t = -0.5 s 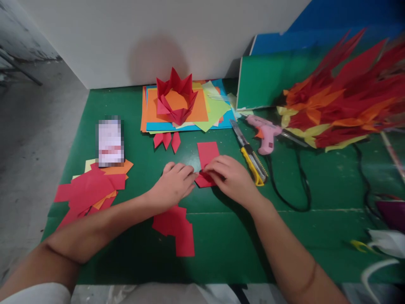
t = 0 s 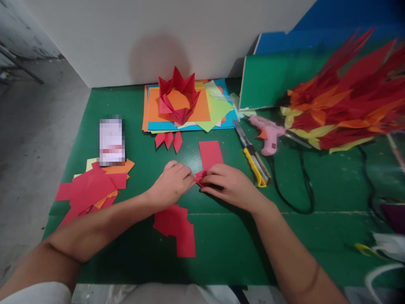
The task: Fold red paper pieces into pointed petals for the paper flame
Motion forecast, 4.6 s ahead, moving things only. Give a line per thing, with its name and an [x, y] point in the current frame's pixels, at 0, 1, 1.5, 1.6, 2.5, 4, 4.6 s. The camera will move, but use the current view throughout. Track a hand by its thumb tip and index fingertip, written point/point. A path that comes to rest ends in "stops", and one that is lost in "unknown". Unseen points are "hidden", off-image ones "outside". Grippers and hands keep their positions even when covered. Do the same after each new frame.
red paper piece folded into a pointed petal: [204, 179] [205, 177] [205, 177] [205, 177] [204, 176] [204, 185] [202, 190]
right hand: [202, 188]/[200, 185] [204, 178]/[203, 180] [205, 178]/[204, 180] [204, 178]/[203, 181] [211, 179]/[209, 183] [199, 178]/[202, 185] [197, 180]/[202, 188]

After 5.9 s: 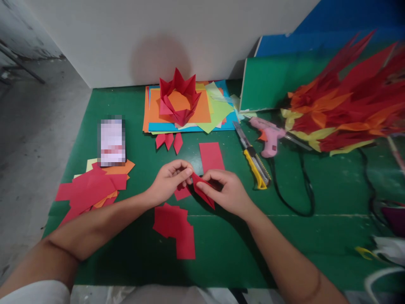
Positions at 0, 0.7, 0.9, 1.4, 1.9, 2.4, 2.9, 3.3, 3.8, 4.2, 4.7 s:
red paper piece folded into a pointed petal: [202, 189] [208, 175] [208, 176] [209, 178] [210, 179] [210, 177] [207, 178] stops
left hand: [195, 167]/[192, 173] [189, 185]/[204, 178] [200, 188]/[204, 179] [201, 190]/[205, 183] [202, 193]/[202, 186] [201, 195]/[202, 186] [201, 193]/[203, 185] [200, 193]/[203, 184] [201, 192]/[203, 185] [202, 195]/[204, 185] [202, 196]/[203, 185]
right hand: [198, 182]/[203, 190] [204, 174]/[211, 179] [203, 174]/[210, 179] [205, 175]/[205, 173] [209, 173]/[208, 174] [208, 172]/[209, 176] [209, 174]/[207, 177] [208, 177]/[206, 180] stops

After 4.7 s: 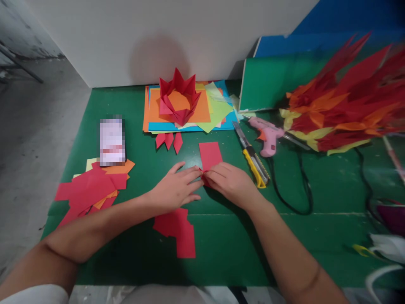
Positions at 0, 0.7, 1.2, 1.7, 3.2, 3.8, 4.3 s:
left hand: [202, 195]/[203, 184] [200, 193]/[202, 182] [199, 192]/[201, 173] [201, 190]/[201, 174] [194, 176]/[195, 178] [189, 172]/[190, 176] [191, 177]/[197, 180]
right hand: [207, 176]/[204, 177] [206, 177]/[205, 178] [206, 177]/[204, 179] [211, 178]/[212, 183] [207, 181]/[206, 181] [204, 179]/[204, 179] [206, 180]/[203, 182]

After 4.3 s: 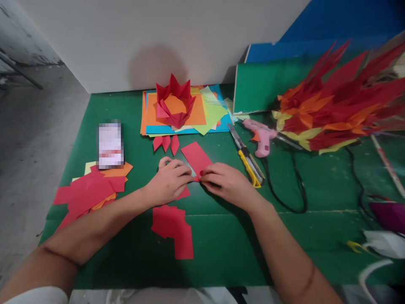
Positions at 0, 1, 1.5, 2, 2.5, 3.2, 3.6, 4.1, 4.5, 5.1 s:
red paper piece folded into a pointed petal: [200, 178] [201, 177] [200, 176] [201, 176] [201, 176] [212, 165] [212, 166] [209, 167] [209, 169] [189, 150]
left hand: [189, 178]/[194, 181] [197, 178]/[193, 180] [195, 177]/[190, 178] [193, 177]/[192, 178] [195, 178]/[191, 180] [196, 173]/[193, 178] [198, 172]/[194, 176] [193, 170]/[190, 173] [193, 173]/[192, 177] [205, 195]/[203, 170]
right hand: [203, 181]/[200, 183] [201, 177]/[203, 181] [202, 176]/[202, 178] [201, 174]/[200, 176] [200, 175]/[203, 178] [198, 175]/[199, 172] [206, 168]/[199, 177] [206, 169]/[204, 175] [206, 170]/[203, 170] [192, 143]/[185, 144]

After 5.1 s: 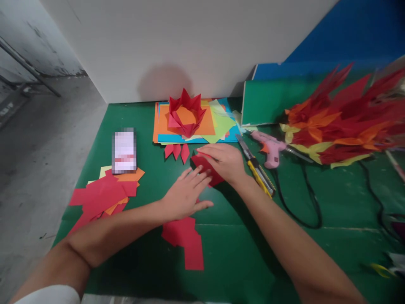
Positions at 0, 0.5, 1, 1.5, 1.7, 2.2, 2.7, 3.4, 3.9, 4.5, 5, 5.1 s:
red paper piece folded into a pointed petal: [199, 159] [195, 152] stops
red paper rectangle: [212, 174] [214, 188] [215, 191] [214, 189] [212, 195] [213, 174] [207, 174] [209, 180] [209, 184] stops
left hand: [215, 204]/[212, 179] [216, 207]/[214, 189] [211, 202]/[215, 194] [206, 197]/[211, 195] [203, 193]/[209, 186] [209, 192]/[199, 171] [199, 180]/[198, 178] [205, 185]/[204, 183] [206, 184]/[207, 179] [204, 183]/[208, 181] stops
right hand: [203, 152]/[195, 152] [190, 161]/[190, 152] [196, 155]/[189, 145] [216, 178]/[206, 169] [218, 177]/[209, 167] [229, 169]/[233, 164] [222, 174]/[216, 171] [214, 179]/[218, 181] [217, 177]/[222, 171] [216, 177]/[219, 178] stops

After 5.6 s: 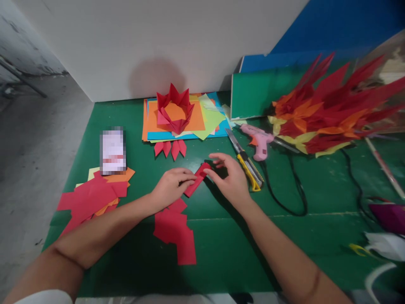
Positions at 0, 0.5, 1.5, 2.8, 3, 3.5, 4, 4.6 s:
left hand: [194, 180]/[201, 180] [193, 179]/[198, 180] [193, 181]/[195, 181] [198, 194]/[195, 175] [197, 190]/[196, 175] [196, 189]/[198, 178] [191, 180]/[195, 180] [191, 179]/[196, 179]
right hand: [206, 168]/[209, 157] [202, 181]/[195, 179] [205, 182]/[200, 181] [201, 178]/[191, 163] [202, 177]/[194, 171] [202, 178]/[196, 179] [204, 181]/[198, 182] [196, 187]/[196, 189]

